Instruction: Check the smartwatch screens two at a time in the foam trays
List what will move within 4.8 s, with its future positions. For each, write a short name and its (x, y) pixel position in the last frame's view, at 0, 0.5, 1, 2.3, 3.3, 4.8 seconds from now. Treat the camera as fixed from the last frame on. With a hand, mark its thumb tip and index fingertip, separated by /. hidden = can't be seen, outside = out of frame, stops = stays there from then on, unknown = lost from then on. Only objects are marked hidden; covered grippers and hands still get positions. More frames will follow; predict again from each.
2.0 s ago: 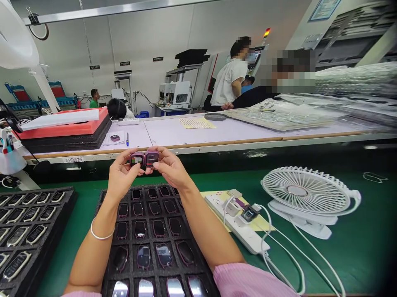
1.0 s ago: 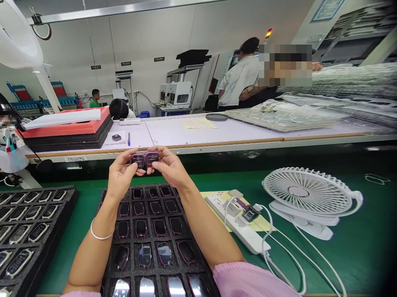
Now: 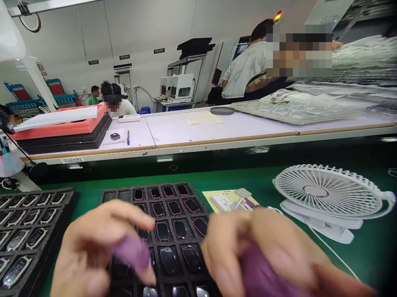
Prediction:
purple smartwatch: (131, 251) (134, 165) (139, 167) (139, 169) (140, 168) (138, 171)
purple smartwatch: (264, 275) (152, 164) (155, 167) (154, 168) (156, 167) (156, 171)
left hand: (114, 274)/(120, 231) (141, 172)/(133, 153) (142, 171)/(138, 156) (143, 170)/(140, 159) (146, 174)/(141, 159) (144, 169)/(140, 161)
right hand: (342, 278)/(256, 267) (154, 174)/(149, 153) (154, 174)/(150, 158) (152, 170)/(149, 160) (152, 174)/(151, 159) (157, 164)/(151, 163)

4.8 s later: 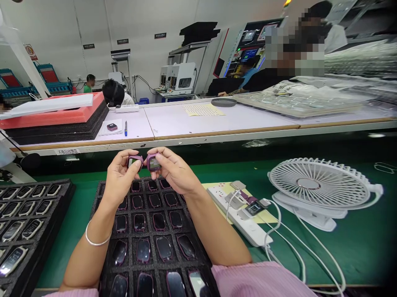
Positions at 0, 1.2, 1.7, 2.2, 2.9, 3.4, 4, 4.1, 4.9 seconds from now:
left hand: (141, 160)/(137, 153) (143, 170)/(138, 150) (138, 161)/(138, 153) (137, 161)/(136, 148) (142, 171)/(140, 148) stops
right hand: (155, 155)/(148, 155) (152, 165)/(150, 150) (155, 156)/(149, 152) (153, 162)/(148, 149) (157, 155)/(152, 151) (152, 167)/(150, 150) (157, 155)/(152, 153) (158, 153)/(153, 154) (152, 169)/(151, 153)

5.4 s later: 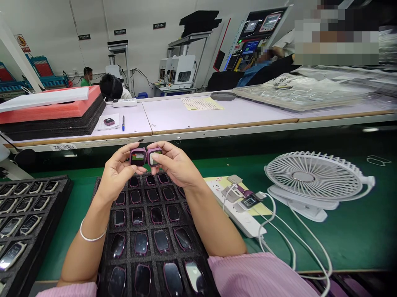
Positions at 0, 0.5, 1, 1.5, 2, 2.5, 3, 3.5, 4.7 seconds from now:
purple smartwatch: (138, 157) (139, 157) (139, 157) (137, 157) (139, 158) (137, 159) (131, 157) (100, 178) hidden
purple smartwatch: (154, 157) (155, 157) (155, 156) (154, 156) (156, 157) (154, 158) (150, 157) (119, 180) (116, 185)
purple smartwatch: (133, 181) (133, 181) (133, 181) (133, 181) (133, 181) (133, 181) (133, 181) hidden (122, 154)
purple smartwatch: (150, 180) (150, 180) (150, 180) (150, 180) (150, 180) (150, 180) (150, 180) hidden (140, 159)
left hand: (138, 166)/(139, 144) (139, 166)/(140, 146) (138, 166)/(139, 145) (137, 166)/(137, 144) (139, 166)/(140, 146) (134, 156)/(136, 150) (143, 167)/(133, 148) (105, 182)/(103, 174) (127, 147)/(127, 150)
right hand: (150, 154)/(148, 150) (152, 151)/(148, 151) (148, 162)/(148, 150) (149, 168)/(147, 149) (151, 153)/(149, 150) (149, 155)/(148, 152) (155, 152)/(145, 148) (120, 187)/(115, 177) (135, 160)/(137, 160)

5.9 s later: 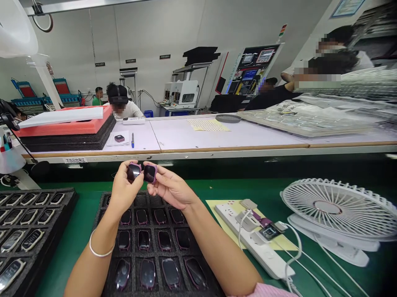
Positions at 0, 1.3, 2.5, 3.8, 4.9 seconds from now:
purple smartwatch: (134, 172) (136, 173) (138, 175) (138, 170) (143, 170)
purple smartwatch: (150, 173) (154, 174) (155, 175) (152, 171) (158, 169)
right hand: (155, 175)/(144, 164) (159, 176)/(147, 164) (161, 177)/(148, 164) (156, 168)/(149, 162) (157, 173)/(155, 160)

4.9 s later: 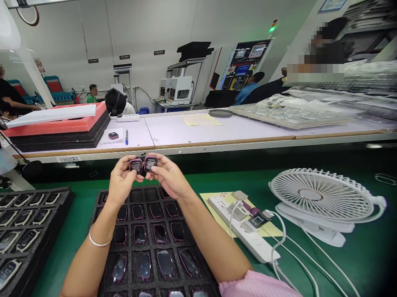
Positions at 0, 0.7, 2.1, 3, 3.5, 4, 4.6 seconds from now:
purple smartwatch: (136, 166) (136, 167) (139, 169) (138, 168) (167, 274) (140, 201) (127, 165)
purple smartwatch: (151, 164) (151, 166) (154, 167) (152, 166) (150, 174) (188, 260) (151, 164)
left hand: (137, 171)/(134, 158) (139, 169)/(136, 160) (139, 172)/(139, 162) (140, 171)/(137, 161) outside/(197, 280) unknown
right hand: (150, 168)/(148, 156) (149, 169)/(147, 157) (149, 168)/(149, 160) (150, 172)/(148, 159) (153, 187)/(144, 163) (206, 282)/(166, 242) (154, 171)/(147, 153)

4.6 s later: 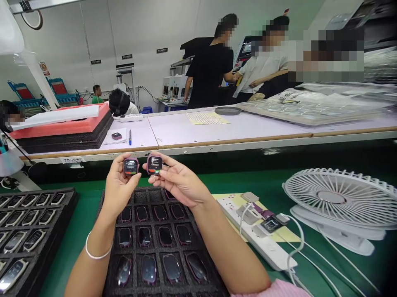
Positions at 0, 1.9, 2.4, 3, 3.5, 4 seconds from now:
purple smartwatch: (130, 167) hidden hidden (131, 175) (138, 169) (141, 173)
purple smartwatch: (154, 165) hidden hidden (187, 202) (159, 173) (161, 173)

